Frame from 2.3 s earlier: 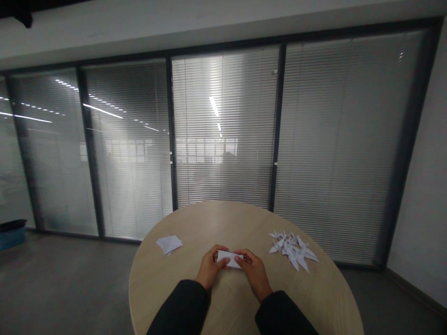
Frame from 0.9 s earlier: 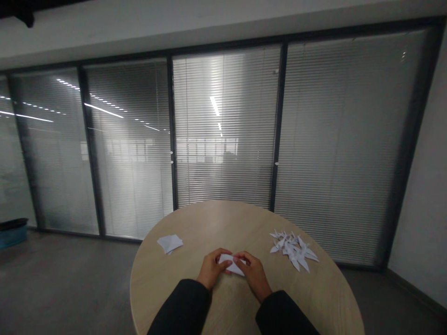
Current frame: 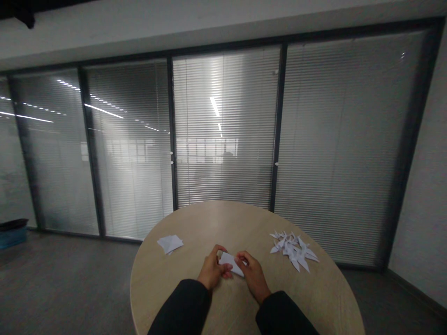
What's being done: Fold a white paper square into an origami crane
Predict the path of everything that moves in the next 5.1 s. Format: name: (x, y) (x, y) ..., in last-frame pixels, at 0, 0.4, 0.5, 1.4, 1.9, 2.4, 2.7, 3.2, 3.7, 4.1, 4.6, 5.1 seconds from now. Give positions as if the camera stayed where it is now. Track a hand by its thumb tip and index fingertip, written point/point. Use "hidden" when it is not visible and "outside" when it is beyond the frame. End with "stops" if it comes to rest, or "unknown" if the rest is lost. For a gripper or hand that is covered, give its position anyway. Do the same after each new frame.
left hand: (234, 265)/(226, 253) (233, 264)/(226, 256) (233, 264)/(225, 256) (225, 251)/(223, 256) (223, 250)/(220, 257) (221, 249)/(221, 257) (224, 249)/(222, 258) (226, 251)/(225, 257) (226, 253)/(223, 262) stops
right hand: (235, 257)/(235, 259) (236, 257)/(235, 260) (235, 257)/(235, 260) (231, 261)/(232, 266) (230, 265)/(231, 271) (229, 270)/(230, 274) (228, 271)/(232, 274) (231, 266)/(234, 270) (232, 264)/(235, 268) stops

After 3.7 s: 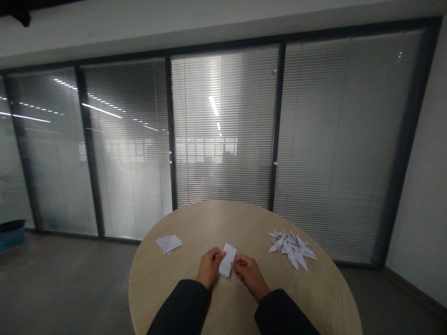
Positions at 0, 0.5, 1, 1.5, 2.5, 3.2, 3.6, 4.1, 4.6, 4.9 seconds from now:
left hand: (225, 252)/(222, 261) (225, 252)/(223, 260) (227, 254)/(225, 264) (227, 255)/(225, 263) (224, 249)/(228, 255) (230, 255)/(230, 251) (232, 256)/(230, 254) (224, 248)/(228, 255) (227, 259)/(227, 251) (224, 255)/(224, 252)
right hand: (231, 263)/(234, 267) (231, 262)/(235, 267) (233, 260)/(236, 264) (233, 260)/(236, 265) (232, 260)/(233, 269) (229, 264)/(230, 266) (229, 264)/(230, 264) (235, 260)/(234, 254) stops

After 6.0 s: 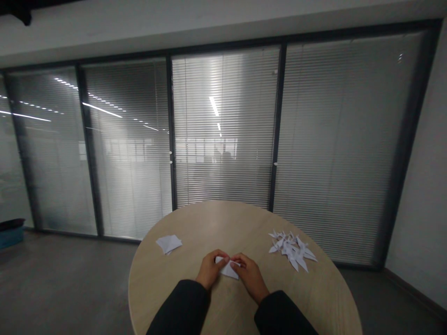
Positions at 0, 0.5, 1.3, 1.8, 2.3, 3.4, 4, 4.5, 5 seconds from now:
left hand: (229, 258)/(228, 260) (227, 257)/(227, 261) (220, 248)/(218, 255) (229, 260)/(225, 243) (232, 271)/(233, 255) (227, 255)/(227, 254) (224, 251)/(228, 257) (220, 248)/(224, 259) (219, 246)/(223, 257)
right hand: (230, 262)/(230, 263) (233, 259)/(233, 262) (238, 254)/(237, 258) (237, 254)/(236, 258) (238, 253)/(236, 253) (234, 257)/(233, 257) (234, 256)/(231, 251) (233, 261)/(225, 253) (234, 267)/(221, 257)

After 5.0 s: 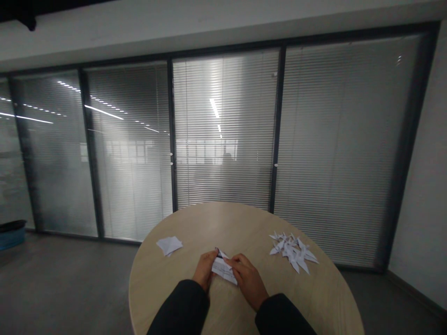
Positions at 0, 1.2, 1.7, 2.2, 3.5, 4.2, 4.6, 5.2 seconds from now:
left hand: (220, 248)/(223, 259) (219, 247)/(224, 256) (223, 251)/(221, 257) (229, 254)/(227, 258) (229, 254)/(225, 261) (225, 252)/(225, 259) (221, 248)/(225, 257) (229, 257)/(224, 260)
right hand: (235, 269)/(222, 259) (234, 271)/(221, 262) (233, 268)/(222, 256) (227, 262)/(229, 270) stops

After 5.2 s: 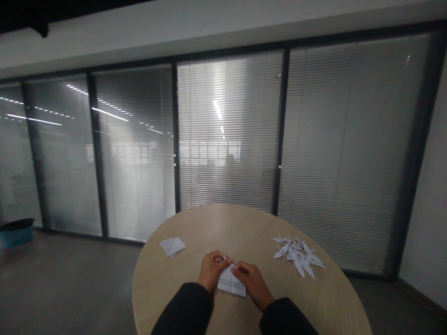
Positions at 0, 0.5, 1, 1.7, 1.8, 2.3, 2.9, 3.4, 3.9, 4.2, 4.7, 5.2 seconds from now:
white paper square with printed side: (231, 277) (231, 278) (231, 275) (238, 274) (238, 275) (231, 260) (233, 258) (233, 258) (236, 263) (237, 263) (236, 265) (231, 265)
left hand: (233, 260)/(228, 263) (233, 259)/(227, 263) (225, 251)/(228, 262) (234, 262)/(233, 268) (235, 264)/(233, 270) (225, 255)/(224, 258) (227, 256)/(226, 259) (228, 256)/(230, 257) (233, 261)/(234, 262) (233, 260)/(236, 262) (236, 267)/(235, 262) (230, 258)/(224, 255)
right hand: (231, 267)/(232, 275) (230, 268)/(233, 277) (231, 267)/(234, 275) (238, 262)/(240, 256) (237, 262)/(238, 255) (237, 275)/(230, 261) (232, 270)/(232, 269) (233, 267)/(233, 271) (237, 263)/(240, 270) (240, 262)/(242, 268) (239, 266)/(242, 248) (231, 267)/(232, 266)

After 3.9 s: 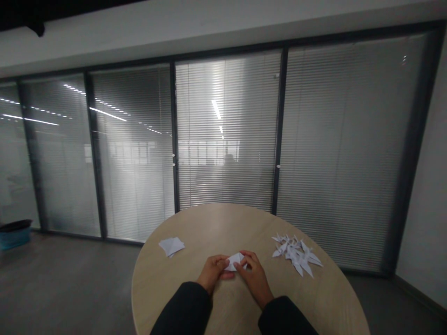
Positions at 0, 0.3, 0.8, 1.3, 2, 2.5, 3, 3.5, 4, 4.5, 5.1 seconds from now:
white paper square with printed side: (235, 262) (236, 262) (235, 264) (230, 264) (233, 274) (235, 275) (235, 276) (236, 278) stops
left hand: (232, 260)/(233, 261) (232, 259)/(235, 261) (235, 266)/(234, 262) (228, 257)/(223, 254) (234, 261)/(230, 261) (233, 259)/(232, 262) (232, 258)/(229, 263) (233, 260)/(228, 261) (232, 258)/(229, 261) (229, 254)/(227, 262) (224, 252)/(224, 261)
right hand: (236, 262)/(239, 269) (239, 262)/(241, 267) (238, 265)/(241, 247) (230, 266)/(231, 265) (231, 267)/(231, 270) (228, 273)/(227, 270) (228, 274)/(227, 271) (228, 272)/(226, 272) (228, 272)/(227, 275) (228, 273)/(227, 276) (225, 274)/(223, 276)

